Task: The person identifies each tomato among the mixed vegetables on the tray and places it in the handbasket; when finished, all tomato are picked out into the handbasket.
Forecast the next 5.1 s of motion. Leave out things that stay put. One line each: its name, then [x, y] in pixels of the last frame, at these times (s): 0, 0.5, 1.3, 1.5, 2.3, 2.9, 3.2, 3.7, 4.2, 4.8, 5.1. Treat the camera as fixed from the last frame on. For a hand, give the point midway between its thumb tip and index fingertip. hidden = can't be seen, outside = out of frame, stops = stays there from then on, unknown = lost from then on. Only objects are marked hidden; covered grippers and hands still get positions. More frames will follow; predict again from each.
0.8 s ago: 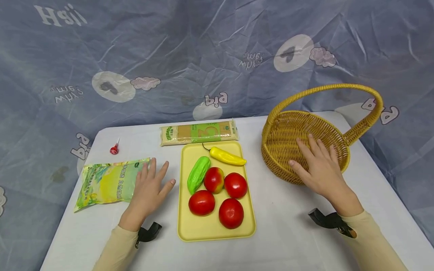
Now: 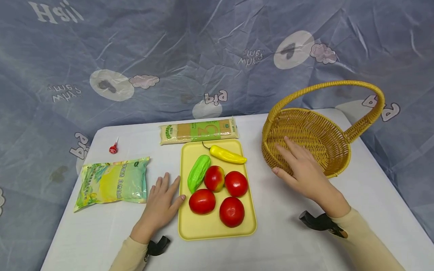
right hand: [278, 158] [260, 166] [242, 176] [241, 177] [237, 183] [237, 182] [238, 183] [239, 182] [239, 181] [239, 182] [241, 179]

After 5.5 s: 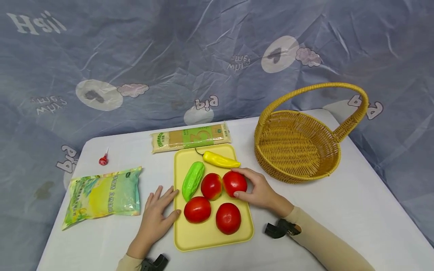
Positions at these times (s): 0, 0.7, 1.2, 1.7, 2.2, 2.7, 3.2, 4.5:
red tomato: [235, 184] [235, 177] [251, 165] [276, 149] [284, 137] [284, 127] [279, 127] [276, 134]
right hand: [238, 181] [238, 176] [255, 165] [281, 146] [290, 131] [287, 121] [282, 121] [277, 129]

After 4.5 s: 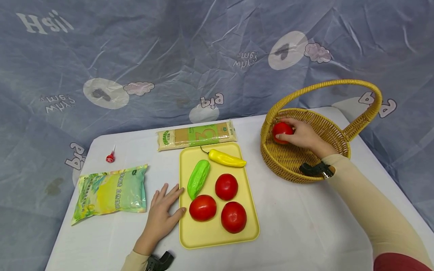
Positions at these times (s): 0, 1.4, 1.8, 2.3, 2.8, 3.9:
right hand: [284, 127] [287, 126] [285, 126] [285, 126] [286, 124] [263, 173]

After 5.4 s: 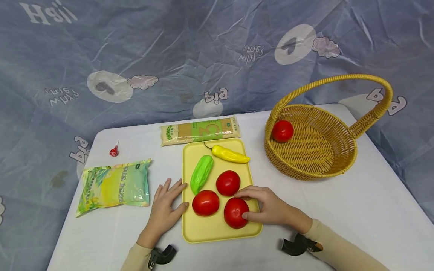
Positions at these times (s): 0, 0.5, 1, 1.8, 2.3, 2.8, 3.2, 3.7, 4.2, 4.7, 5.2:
red tomato: [236, 213] [236, 215] [237, 215] [239, 210] [240, 211] [243, 208] [247, 203] [252, 194] [273, 170] [298, 137] [301, 119]
right hand: [243, 207] [238, 215] [239, 216] [242, 214] [241, 213] [244, 210] [248, 204] [255, 196] [278, 171] [303, 135] [305, 113]

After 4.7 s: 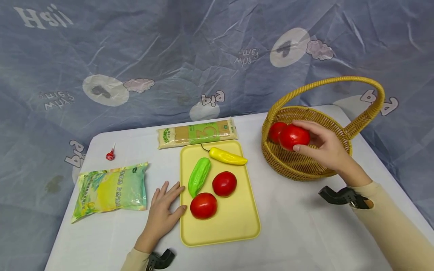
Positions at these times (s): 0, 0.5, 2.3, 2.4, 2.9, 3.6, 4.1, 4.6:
red tomato: [294, 138] [297, 120] [300, 127] stops
right hand: [299, 136] [301, 115] [302, 121] [302, 122] [302, 123] [305, 123] [308, 118] [309, 117]

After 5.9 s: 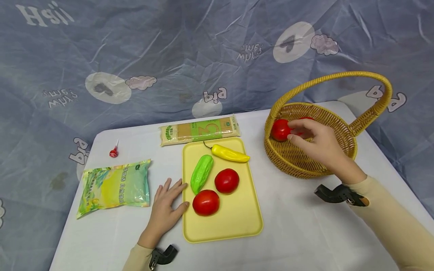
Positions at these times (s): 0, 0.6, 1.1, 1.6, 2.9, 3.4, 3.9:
right hand: [295, 131] [273, 152] [251, 165] [238, 171] [229, 180] stops

